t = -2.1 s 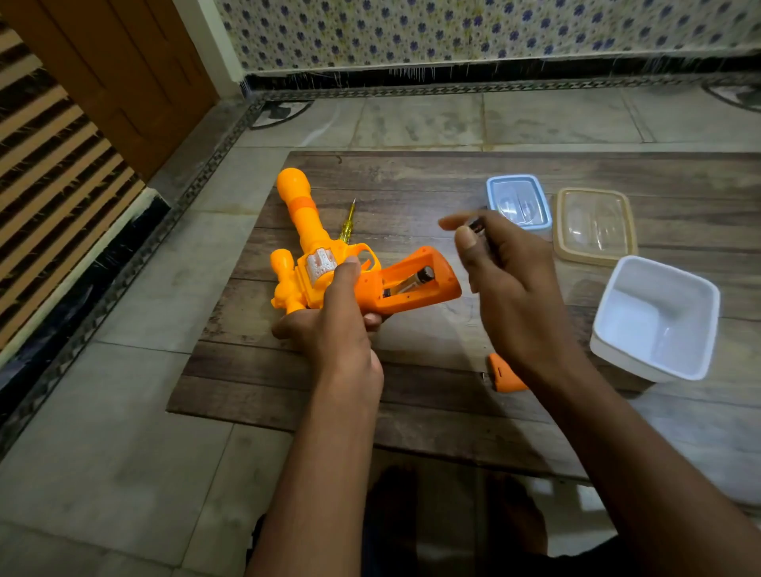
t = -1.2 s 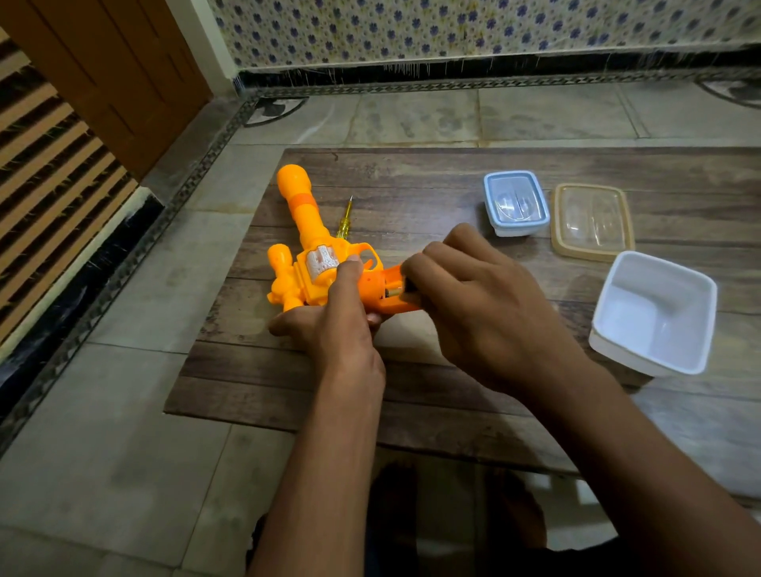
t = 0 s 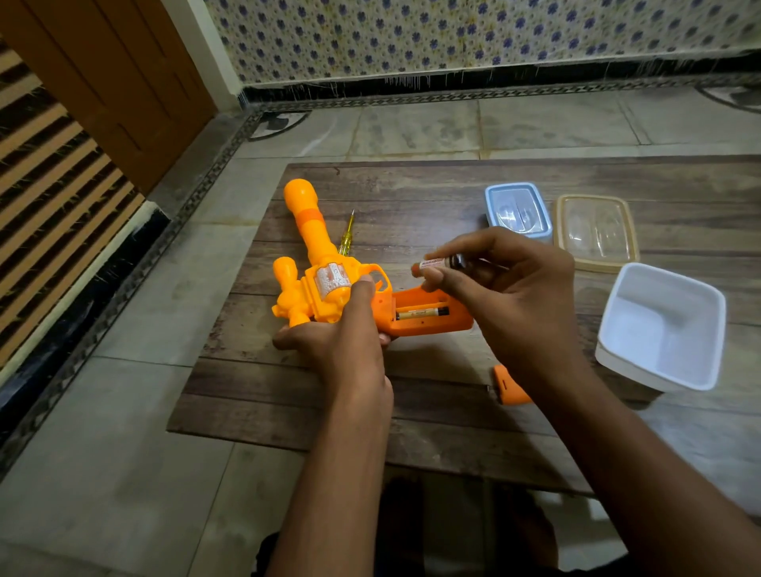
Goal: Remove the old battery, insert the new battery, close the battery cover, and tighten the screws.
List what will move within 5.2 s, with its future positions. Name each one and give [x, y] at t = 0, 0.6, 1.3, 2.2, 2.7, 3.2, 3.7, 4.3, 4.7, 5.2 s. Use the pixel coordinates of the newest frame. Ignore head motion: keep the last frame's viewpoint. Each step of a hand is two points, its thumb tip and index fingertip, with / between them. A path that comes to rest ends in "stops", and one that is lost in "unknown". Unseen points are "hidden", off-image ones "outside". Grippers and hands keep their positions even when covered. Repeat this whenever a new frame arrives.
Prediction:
orange toy gun: [334, 283] [337, 283] [337, 282] [342, 283] [342, 284] [346, 292] stops
gold and black AA battery: [422, 313] [422, 316] hidden hidden [428, 317] [431, 324] [431, 325] [425, 330] stops
gold and black AA battery: [441, 263] [445, 266] hidden hidden [425, 307] [430, 312] [430, 314] [421, 319] stops
orange battery cover: [510, 387] [510, 387] [510, 387] [510, 387] [510, 387] [542, 412] [543, 411] [501, 349] [477, 345] [481, 341]
left hand: [363, 273]/[310, 307] [368, 274]/[312, 302] [374, 274]/[312, 303] [374, 277]/[317, 305] [376, 275]/[318, 308] [383, 283]/[326, 307] [388, 285]/[346, 301] [392, 284]/[340, 300] stops
right hand: [435, 271]/[442, 255] [440, 273]/[418, 253] [409, 308]/[388, 283] [403, 299]/[408, 298] [426, 268]/[423, 270] [519, 380]/[498, 345] [521, 394]/[502, 359] [465, 336]/[460, 300] [445, 335]/[428, 297] [459, 334]/[432, 294]

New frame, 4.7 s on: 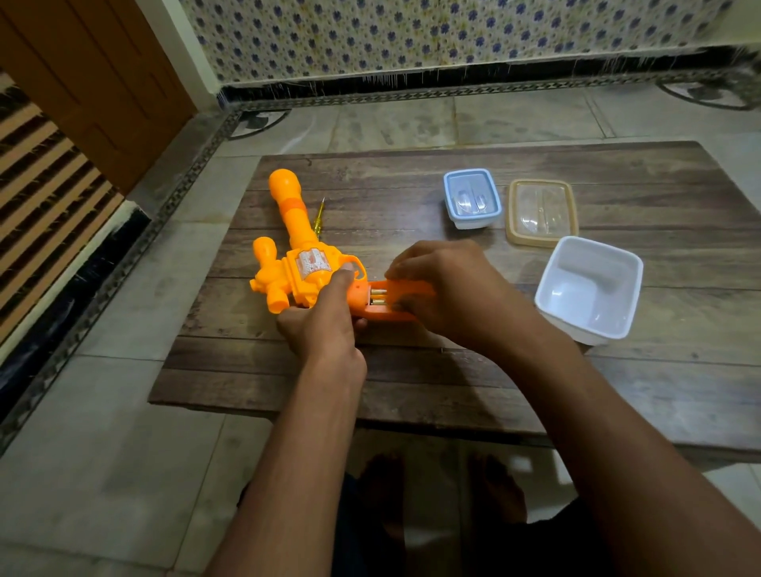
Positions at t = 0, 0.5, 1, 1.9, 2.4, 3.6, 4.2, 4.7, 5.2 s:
orange battery cover: [410, 294] [416, 292] [399, 291] [386, 307] [384, 297] [406, 296] [403, 296] [402, 296] [390, 298]
small metal screw: [442, 350] [442, 350] [442, 350] [442, 350] [442, 350] [442, 350] hidden hidden [402, 296]
left hand: [350, 259]/[307, 276] [350, 256]/[308, 272] [354, 259]/[307, 267] [345, 259]/[304, 269] [353, 264]/[317, 268] [381, 278]/[334, 272] [381, 277]/[331, 274] stops
right hand: [400, 301]/[384, 268] [412, 300]/[389, 266] [399, 311]/[385, 274] [387, 319]/[380, 297] [391, 303]/[382, 280] [448, 329]/[444, 317] [426, 364]/[435, 345] [443, 339]/[441, 348] [402, 295]/[396, 290]

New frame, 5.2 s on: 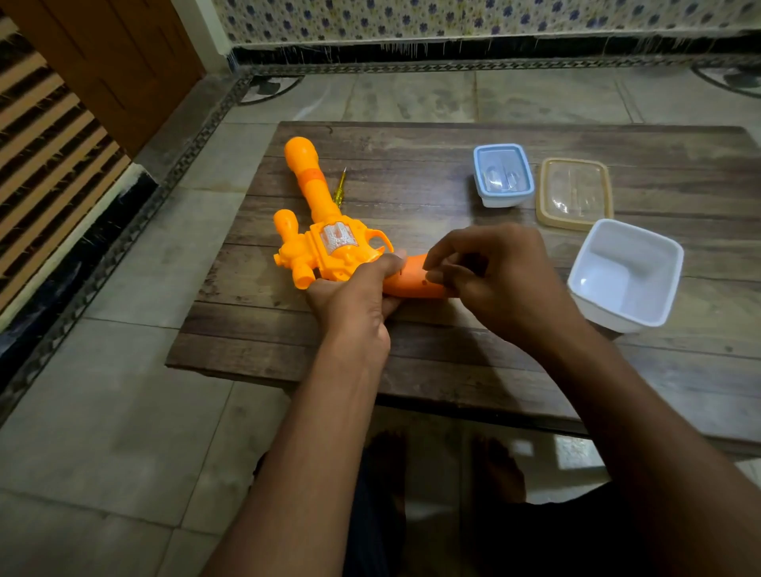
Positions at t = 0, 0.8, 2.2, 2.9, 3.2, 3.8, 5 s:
right hand: [432, 273]/[426, 267] [423, 283]/[426, 271] stops

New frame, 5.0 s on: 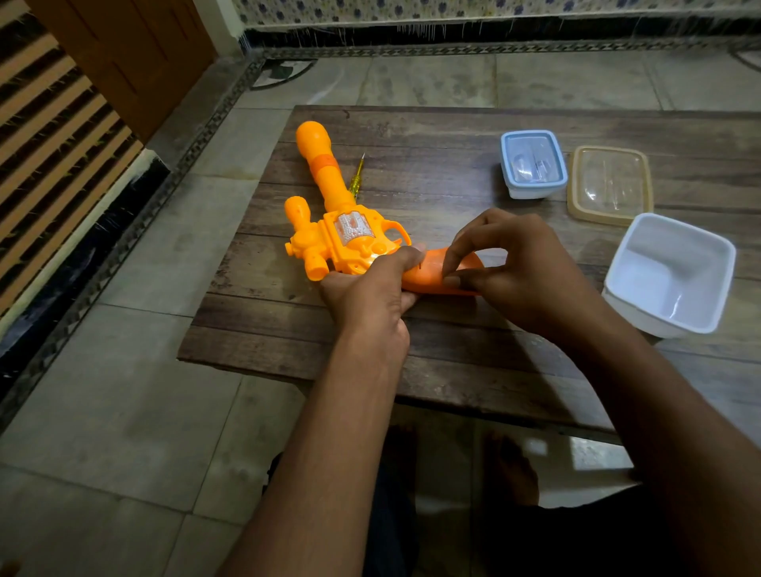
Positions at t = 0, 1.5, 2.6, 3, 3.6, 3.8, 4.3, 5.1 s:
orange toy gun: [356, 231] [346, 230] [321, 227] [357, 226] [367, 223] stops
orange battery cover: [438, 269] [440, 274] [409, 275] [452, 270] [462, 272] stops
small metal screw: [444, 278] [434, 282] [402, 284] [442, 278] [454, 276] stops
yellow-handled screwdriver: [357, 178] [357, 178] [387, 195] [496, 167] [509, 210] [509, 209] [500, 200] [474, 223]
left hand: [425, 251]/[373, 244] [413, 244]/[347, 242] [380, 238]/[315, 236] [435, 252]/[380, 240] [442, 257]/[399, 241] [442, 256]/[395, 240] [442, 253]/[392, 242] [438, 248]/[400, 239]
right hand: [448, 283]/[442, 271] [441, 227]/[439, 235] [406, 204]/[380, 194] [496, 178]/[501, 159] [506, 200]/[510, 190] [507, 198]/[512, 186] [489, 201]/[500, 180] [493, 183]/[480, 172]

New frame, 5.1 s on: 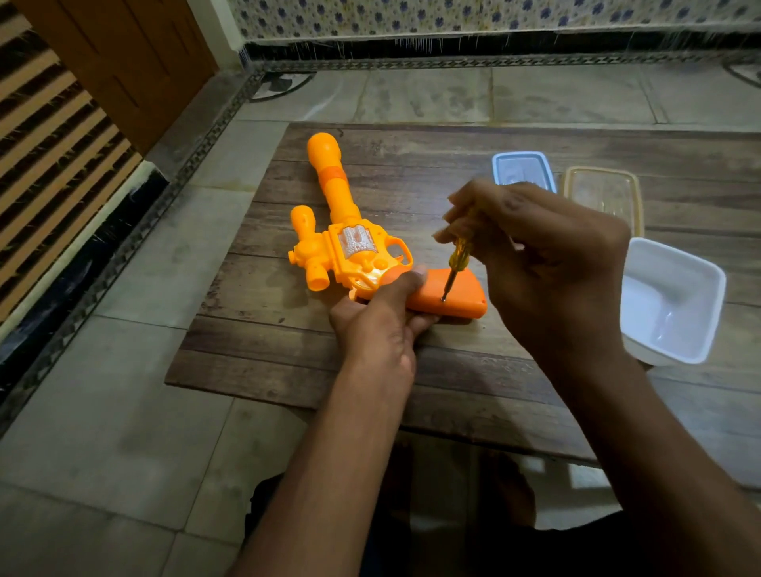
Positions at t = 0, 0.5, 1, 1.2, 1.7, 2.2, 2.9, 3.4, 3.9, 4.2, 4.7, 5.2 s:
right hand: [479, 214]/[465, 204] [464, 223]/[450, 202] [460, 230]/[445, 212] [457, 227]/[461, 208] [465, 231]/[455, 207] [460, 222]/[443, 202] [464, 223]/[471, 202] [476, 228]/[457, 207] [451, 225]/[455, 199] [460, 228]/[453, 204] [460, 224]/[453, 206] [434, 224]/[467, 205]

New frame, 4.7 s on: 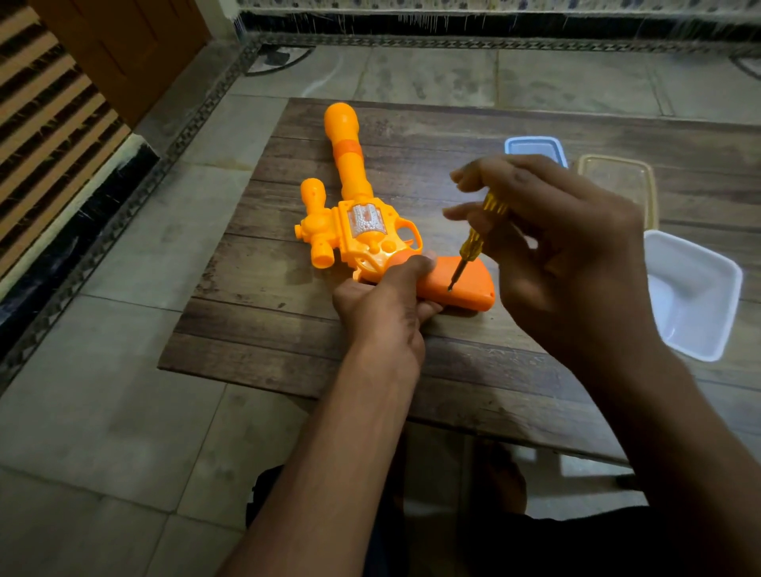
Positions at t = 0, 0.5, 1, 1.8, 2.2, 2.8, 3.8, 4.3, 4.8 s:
yellow-handled screwdriver: [474, 240] [477, 235] [469, 238] [473, 238] [490, 224] [469, 231] [475, 223] [464, 232] [475, 228]
right hand: [481, 208]/[473, 189] [453, 208]/[487, 188] [477, 211]/[473, 185] [482, 218]/[471, 186] [482, 211]/[498, 182] [467, 227]/[463, 190] [446, 214]/[472, 178] [468, 218]/[455, 177] [467, 207]/[480, 170]

